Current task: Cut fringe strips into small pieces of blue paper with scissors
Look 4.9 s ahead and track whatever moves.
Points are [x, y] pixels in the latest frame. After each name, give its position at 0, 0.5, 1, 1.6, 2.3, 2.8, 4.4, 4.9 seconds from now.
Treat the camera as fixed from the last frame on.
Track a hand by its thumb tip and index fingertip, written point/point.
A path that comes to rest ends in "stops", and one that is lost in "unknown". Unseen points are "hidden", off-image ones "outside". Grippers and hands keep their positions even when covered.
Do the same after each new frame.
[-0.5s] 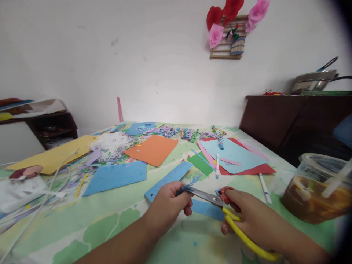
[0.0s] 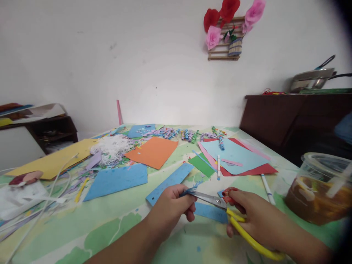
scissors with yellow and red handles: [225, 207] [228, 209] [231, 205] [221, 206] [233, 194] [230, 193] hidden hidden
fringed blue paper piece: [190, 191] [192, 191] [186, 191] [190, 189] [188, 178] [188, 179] [217, 166] [215, 166]
left hand: [195, 196]/[193, 204] [197, 199]/[195, 204] [189, 186]/[192, 194] [193, 187]/[195, 194] [196, 189]/[193, 187] [194, 188]/[183, 184] [216, 154]/[212, 151] [182, 175]/[180, 172]
right hand: [228, 229]/[227, 210] [232, 228]/[229, 212] [237, 225]/[234, 211] [215, 221]/[219, 208] [218, 207]/[223, 209] [221, 203]/[223, 208] unknown

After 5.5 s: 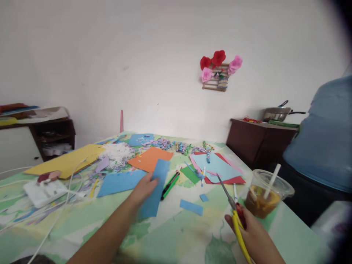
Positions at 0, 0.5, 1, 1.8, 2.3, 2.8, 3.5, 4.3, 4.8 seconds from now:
scissors with yellow and red handles: [234, 210] [239, 208] [236, 219] [211, 212] [202, 188] [197, 197] [195, 204] [197, 200] [195, 203]
small blue paper strip: [191, 208] [191, 208] [186, 191] [180, 194] [174, 190] [171, 192] [172, 190] [166, 184] [167, 190]
long wide blue paper strip: [155, 188] [141, 192] stops
left hand: [157, 181]/[160, 178] [192, 208]/[190, 198] [191, 190]/[191, 192] [185, 192]/[185, 193] [179, 186]/[178, 182] [179, 186]/[180, 188] [178, 195]/[178, 201] [168, 175]/[169, 175] [167, 181]/[170, 186]
right hand: [224, 217]/[229, 211] [228, 214]/[234, 216] [226, 224]/[228, 219] [212, 223]/[210, 204] [196, 193]/[199, 182] [196, 208]/[195, 193] [195, 218]/[191, 205] [197, 209]/[195, 196] [196, 214]/[193, 199]

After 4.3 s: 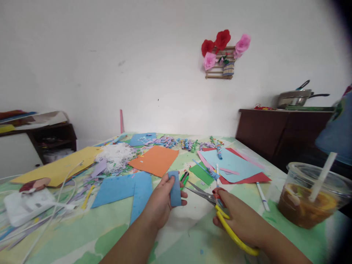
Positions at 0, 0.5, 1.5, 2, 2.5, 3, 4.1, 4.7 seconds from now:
small blue paper strip: [175, 188] [176, 196] [180, 188] [180, 185] [186, 191] [190, 194] stops
left hand: [176, 176]/[177, 175] [176, 184]/[180, 190] [182, 191]/[185, 188] [184, 184]/[185, 185] [188, 192]/[186, 178] [191, 194]/[191, 184] [191, 194]/[190, 182] [190, 196]/[189, 180]
right hand: [218, 218]/[213, 200] [218, 225]/[210, 205] [218, 216]/[218, 210] [219, 223]/[212, 205] [217, 228]/[210, 209] [220, 229]/[219, 223] [219, 228]/[221, 222] [218, 227]/[222, 224]

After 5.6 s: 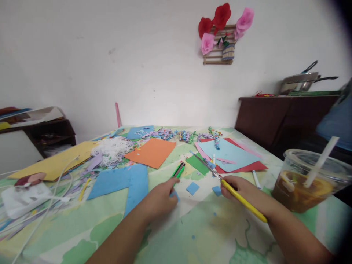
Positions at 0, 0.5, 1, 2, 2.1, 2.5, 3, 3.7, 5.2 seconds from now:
scissors with yellow and red handles: [222, 180] [215, 190] [212, 193] [208, 200] [207, 200] [208, 203] [209, 202] [209, 204] [211, 204]
small blue paper strip: [173, 194] [181, 191] [176, 186] [177, 185] [177, 186] [179, 189] [181, 187] [179, 190] [180, 195]
left hand: [174, 196]/[182, 183] [184, 182]/[177, 183] [182, 179]/[176, 180] [188, 185]/[188, 194] [189, 186]/[188, 196] [191, 191]/[188, 200] [191, 188]/[189, 199] [188, 189]/[188, 200] [187, 198]/[186, 205]
right hand: [220, 191]/[228, 194] [214, 202]/[213, 194] [212, 208]/[207, 191] [209, 219]/[205, 196] [208, 220]/[204, 194] [206, 227]/[204, 196] [207, 222]/[204, 194] [210, 225]/[205, 200] [213, 220]/[209, 204]

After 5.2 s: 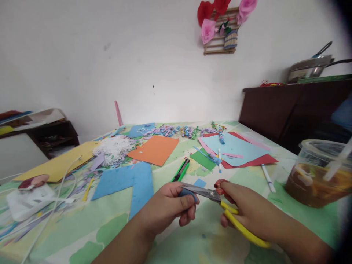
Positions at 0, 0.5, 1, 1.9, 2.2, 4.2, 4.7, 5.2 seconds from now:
scissors with yellow and red handles: [221, 202] [223, 197] [220, 203] [221, 207] [220, 207] outside outside [296, 209]
small blue paper strip: [188, 194] [188, 184] [186, 190] [185, 192] [185, 192] hidden hidden [169, 208]
left hand: [196, 197]/[195, 204] [193, 182]/[196, 195] [194, 191]/[195, 204] [194, 193]/[192, 210] [197, 197]/[193, 207] unknown
right hand: [224, 218]/[219, 201] [223, 213]/[214, 191] [226, 222]/[212, 193] [224, 227]/[212, 199] [224, 226]/[215, 202] outside/[323, 242] outside/[321, 237] [290, 221]/[268, 204]

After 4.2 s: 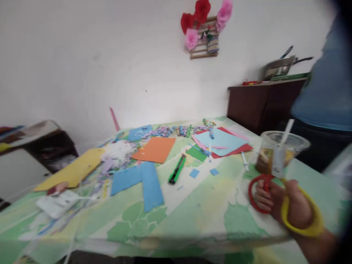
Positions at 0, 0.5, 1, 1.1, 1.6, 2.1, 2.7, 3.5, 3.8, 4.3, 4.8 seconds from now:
scissors with yellow and red handles: [279, 183] [283, 187] [250, 177] [231, 175] [214, 176] [214, 179] [215, 182] stops
small blue paper strip: hidden hidden [172, 187] [188, 178] [181, 164] [189, 170] [190, 173] [191, 173] [193, 176] [190, 170] [191, 175]
right hand: [289, 177]/[264, 193] [292, 179]/[263, 191] [245, 184]/[237, 177] [227, 181]/[224, 170] [215, 187]/[209, 175] [217, 191]/[210, 177] [217, 193]/[209, 176] [217, 191]/[212, 182] [216, 191]/[213, 181] [219, 189]/[212, 176] [220, 193]/[211, 178]

